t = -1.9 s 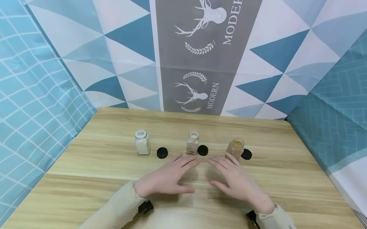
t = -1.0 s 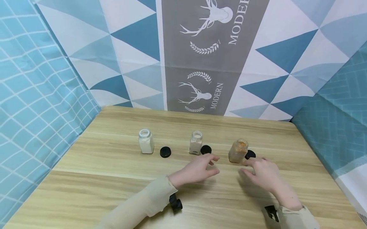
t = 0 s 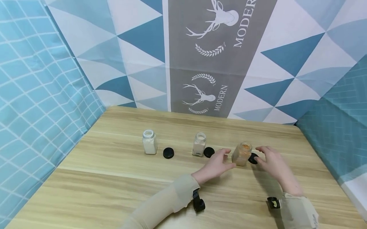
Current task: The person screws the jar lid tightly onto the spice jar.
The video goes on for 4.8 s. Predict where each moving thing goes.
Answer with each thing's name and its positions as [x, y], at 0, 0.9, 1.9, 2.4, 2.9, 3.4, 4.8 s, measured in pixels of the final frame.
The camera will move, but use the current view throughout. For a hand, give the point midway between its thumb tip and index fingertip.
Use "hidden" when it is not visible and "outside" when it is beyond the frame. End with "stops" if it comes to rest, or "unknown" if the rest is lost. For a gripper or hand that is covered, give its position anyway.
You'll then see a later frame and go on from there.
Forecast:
black jar lid: [253, 158] [254, 158] [254, 159] [254, 159] [257, 157] [258, 155] [252, 144]
right hand: [255, 154] [251, 159] [252, 160] [252, 160] [255, 158] [255, 155] [251, 144]

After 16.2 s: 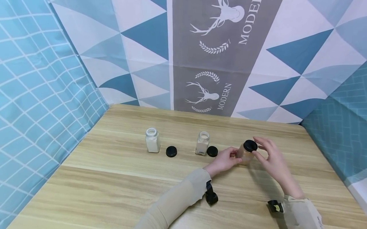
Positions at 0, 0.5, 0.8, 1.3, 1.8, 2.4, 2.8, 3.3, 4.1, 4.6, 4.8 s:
right hand: [252, 146] [251, 146] [251, 147] [250, 148] [250, 149] [250, 148] [250, 149] [249, 147] [249, 148] [247, 145] [244, 144]

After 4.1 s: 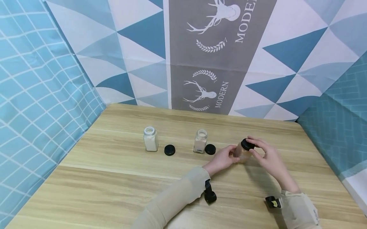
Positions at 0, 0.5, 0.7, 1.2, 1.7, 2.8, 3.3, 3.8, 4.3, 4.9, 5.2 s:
black jar lid: [210, 149] [210, 149] [210, 149] [210, 149] [210, 149] [210, 149] [210, 149] [210, 148] [211, 144] [213, 137] [213, 135]
left hand: [238, 154] [233, 154] [232, 157] [221, 163] [211, 163] [194, 144] stops
right hand: [246, 145] [244, 143] [241, 142] [229, 141] [220, 144] [205, 149] [205, 151] [206, 149] [206, 144] [209, 134] [210, 131]

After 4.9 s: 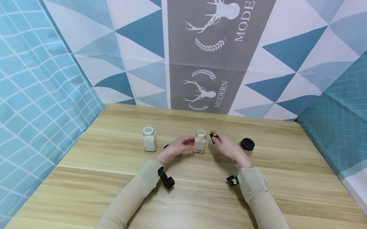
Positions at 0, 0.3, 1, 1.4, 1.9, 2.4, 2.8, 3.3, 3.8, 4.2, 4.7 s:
black jar lid: [213, 137] [213, 135] [210, 131] [208, 130] [203, 129] [201, 132] stops
right hand: [209, 134] [209, 131] [208, 127] [205, 126] [200, 129] [196, 131] [195, 131] [198, 133] [198, 133] [196, 134] [196, 135]

